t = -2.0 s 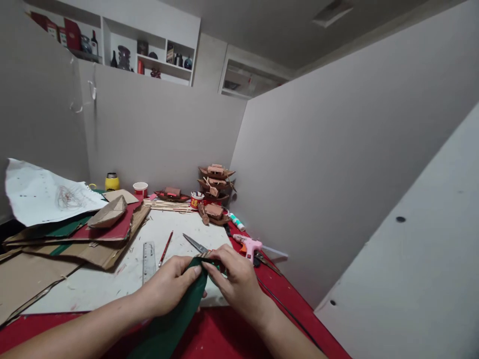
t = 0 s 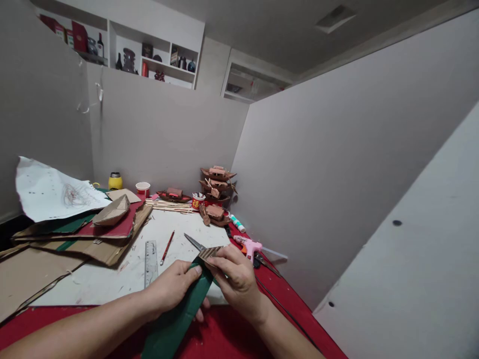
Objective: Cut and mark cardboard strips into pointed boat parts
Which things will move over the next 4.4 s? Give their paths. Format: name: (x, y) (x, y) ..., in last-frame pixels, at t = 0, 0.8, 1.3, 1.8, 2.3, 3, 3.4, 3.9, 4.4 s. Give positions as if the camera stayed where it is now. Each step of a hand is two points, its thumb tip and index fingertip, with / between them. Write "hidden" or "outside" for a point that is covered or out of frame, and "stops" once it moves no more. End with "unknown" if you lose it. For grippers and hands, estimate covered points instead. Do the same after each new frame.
pointed green and brown cardboard strip: (183, 304) (188, 301) (187, 305) (191, 298) (189, 295) (193, 293) (198, 281) (199, 281) (201, 271)
right hand: (211, 265)/(203, 265) (207, 265)/(202, 269) (209, 267)/(200, 263) (213, 257)/(208, 253) (209, 276)/(201, 272) (210, 269)/(202, 265) (217, 264)/(209, 260) (207, 291)/(200, 276) (211, 271)/(204, 263)

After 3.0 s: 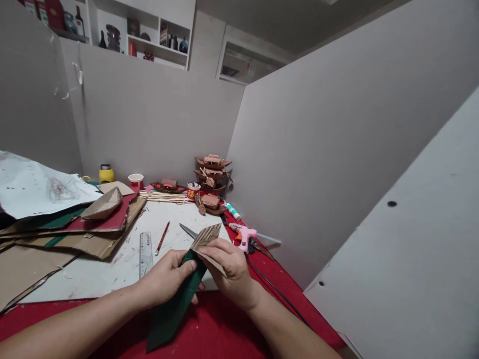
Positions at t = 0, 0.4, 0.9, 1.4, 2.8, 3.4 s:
pointed green and brown cardboard strip: (186, 283) (191, 271) (191, 271) (194, 261) (171, 239) (174, 247)
left hand: (204, 260)/(201, 271) (202, 262)/(203, 270) (205, 256)/(202, 277) (204, 258)/(203, 270) (172, 233)/(180, 237) (170, 230)/(189, 245)
right hand: (202, 259)/(194, 255) (210, 254)/(202, 250) (199, 281)/(192, 266) (204, 261)/(197, 254) (235, 249)/(224, 249) (191, 226)/(193, 233)

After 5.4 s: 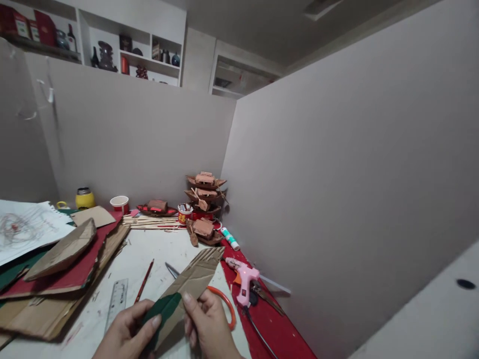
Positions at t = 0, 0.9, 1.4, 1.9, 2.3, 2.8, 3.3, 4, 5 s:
pointed green and brown cardboard strip: (182, 295) (175, 297) (160, 327) (157, 341) (137, 296) (133, 300) (145, 292) (160, 331) (152, 312)
right hand: (184, 291)/(180, 303) (175, 299)/(181, 316) (164, 327)/(165, 336) (163, 336)/(164, 348) (171, 325)/(181, 341) (162, 334)/outside (171, 314)/(174, 330) (169, 339)/(161, 331) (165, 329)/outside

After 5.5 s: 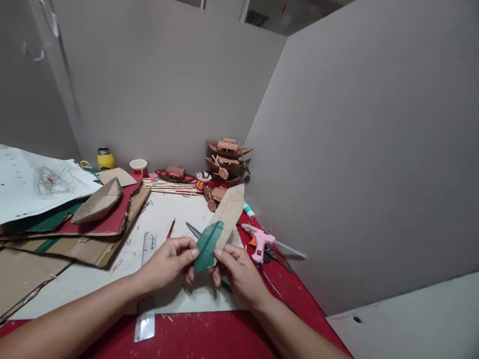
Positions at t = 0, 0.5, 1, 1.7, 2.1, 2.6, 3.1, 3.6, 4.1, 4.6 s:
pointed green and brown cardboard strip: (219, 228) (229, 233) (221, 231) (221, 254) (214, 259) (214, 255) (217, 253) (212, 249) (211, 249) (216, 240)
left hand: (205, 251)/(200, 263) (201, 245)/(199, 257) (200, 250)/(198, 262) (204, 265)/(203, 260) (201, 268)/(206, 266) (197, 267)/(201, 272) (197, 266)/(196, 271) (198, 265)/(200, 247) (205, 287)/(209, 265) (204, 256)/(205, 253)
right hand: (212, 248)/(211, 263) (206, 260)/(207, 276) (209, 253)/(207, 264) (218, 245)/(209, 245) (213, 246)/(203, 251) (212, 249)/(206, 261) (214, 247)/(208, 262) (214, 241)/(207, 259) (215, 237)/(212, 254) (222, 236)/(215, 249)

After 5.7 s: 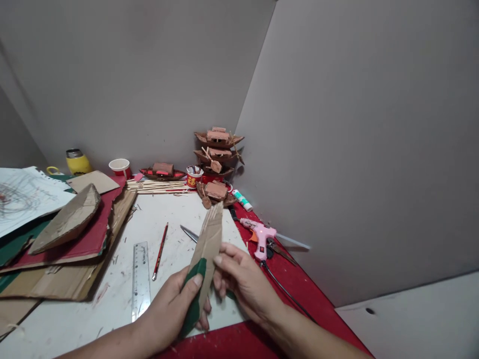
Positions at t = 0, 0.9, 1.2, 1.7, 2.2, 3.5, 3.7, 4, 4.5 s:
pointed green and brown cardboard strip: (204, 265) (207, 261) (204, 257) (218, 256) (236, 261) (208, 269) (200, 272) (191, 251) (191, 264)
left hand: (204, 274)/(213, 287) (210, 286)/(216, 301) (205, 273)/(209, 274) (207, 276)/(212, 288) (205, 272)/(208, 290) (207, 275)/(209, 276) (201, 263)/(197, 282) (193, 260)/(187, 282) (202, 291)/(204, 281)
right hand: (214, 253)/(212, 251) (210, 270)/(208, 276) (219, 250)/(222, 255) (217, 248)/(213, 261) (212, 268)/(208, 272) (205, 273)/(196, 272) (204, 272)/(202, 276) (210, 279)/(215, 302) (208, 290)/(218, 307)

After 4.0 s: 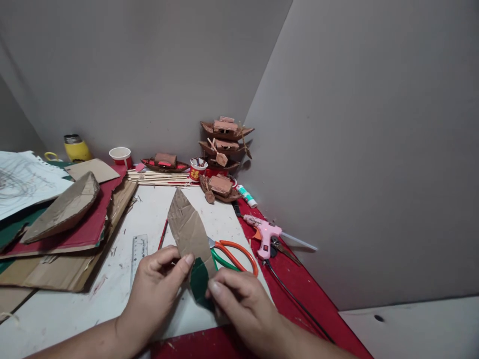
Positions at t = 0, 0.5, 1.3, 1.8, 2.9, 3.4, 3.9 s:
pointed green and brown cardboard strip: (192, 247) (192, 261) (216, 315) (217, 311) (227, 318) (228, 311) (199, 298)
left hand: (195, 257)/(187, 279) (202, 289)/(205, 279) (201, 314)/(218, 307) (205, 329)/(220, 303) (209, 318)/(219, 304) (209, 330)/(222, 318) (213, 307)/(223, 310)
right hand: (212, 277)/(216, 301) (209, 289)/(219, 307) (213, 298)/(219, 315) (212, 307)/(212, 312) (216, 300)/(220, 317) (219, 306)/(223, 323) (222, 308)/(227, 329)

